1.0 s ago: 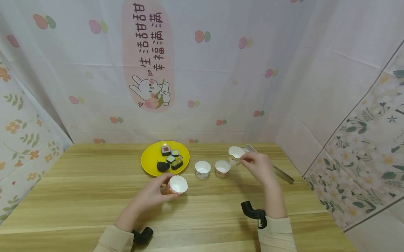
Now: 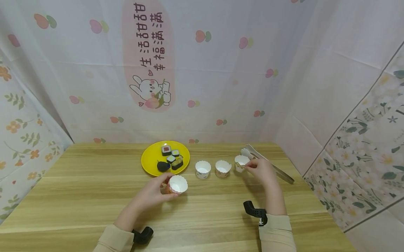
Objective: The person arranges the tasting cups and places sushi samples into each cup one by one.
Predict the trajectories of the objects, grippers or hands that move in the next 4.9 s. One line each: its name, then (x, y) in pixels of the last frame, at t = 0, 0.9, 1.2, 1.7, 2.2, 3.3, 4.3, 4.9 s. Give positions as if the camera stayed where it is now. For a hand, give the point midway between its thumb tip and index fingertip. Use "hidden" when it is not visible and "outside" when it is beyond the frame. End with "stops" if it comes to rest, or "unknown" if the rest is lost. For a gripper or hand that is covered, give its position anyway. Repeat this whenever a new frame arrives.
right hand: (248, 168) (247, 174) (247, 174) (247, 172) (247, 170) (235, 164) (208, 173) (197, 179)

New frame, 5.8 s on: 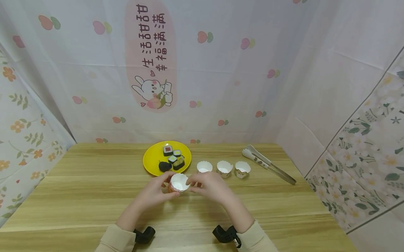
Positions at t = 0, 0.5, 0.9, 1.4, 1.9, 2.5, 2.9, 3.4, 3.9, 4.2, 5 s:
white paper cup with red pattern: (180, 182) (180, 183) (180, 183) (180, 183) (181, 183) (181, 183) (181, 183) (184, 181) (189, 179) (196, 174) (204, 185)
right hand: (190, 189) (188, 191) (188, 193) (188, 193) (189, 193) (189, 194) (189, 193) (193, 190) (198, 187) (205, 183) (214, 191)

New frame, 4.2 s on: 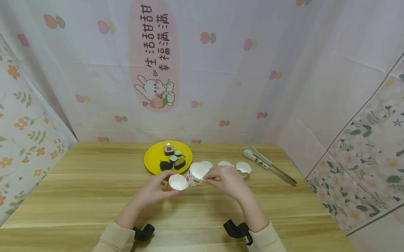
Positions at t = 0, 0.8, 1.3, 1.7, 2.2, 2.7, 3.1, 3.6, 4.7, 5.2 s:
white paper cup with red pattern: (198, 174) (205, 185) stops
left hand: (180, 185) (178, 183) (178, 182) (178, 183) (178, 183) (178, 183) (180, 184) (181, 185) (184, 188) (187, 189)
right hand: (206, 183) (214, 191) (215, 192) (215, 193) (214, 194) (215, 192) (215, 189) (205, 189) (192, 196) (194, 197)

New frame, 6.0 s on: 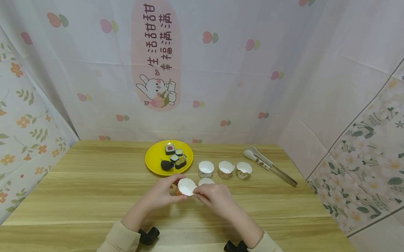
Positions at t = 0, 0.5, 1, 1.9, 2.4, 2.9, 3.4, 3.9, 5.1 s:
orange patterned paper cup: (186, 188) (187, 187) (192, 183) (212, 171) (224, 172) (226, 176) (226, 181) (226, 183) (226, 186)
left hand: (189, 189) (188, 187) (178, 178) (158, 168) (151, 169) (151, 171) (150, 169) (152, 168) (153, 168)
right hand: (196, 195) (197, 193) (202, 189) (222, 178) (231, 179) (235, 181) (235, 184) (236, 187) (237, 189)

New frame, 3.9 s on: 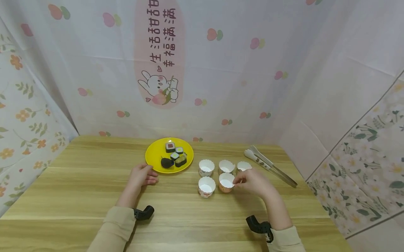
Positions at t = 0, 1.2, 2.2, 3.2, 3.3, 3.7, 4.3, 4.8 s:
right hand: (237, 187) (237, 189) (246, 173) (280, 158) (281, 159) (281, 165) (281, 172) (280, 174)

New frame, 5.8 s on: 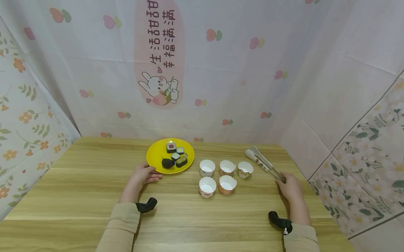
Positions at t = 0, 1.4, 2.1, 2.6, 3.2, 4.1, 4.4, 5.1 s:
metal tongs with white tips: (270, 167) (268, 162) (268, 157) (263, 154) (254, 151) (233, 155) (225, 158) (209, 165)
right hand: (281, 177) (281, 173) (278, 167) (274, 164) (267, 161) (247, 164) (239, 168) (223, 173)

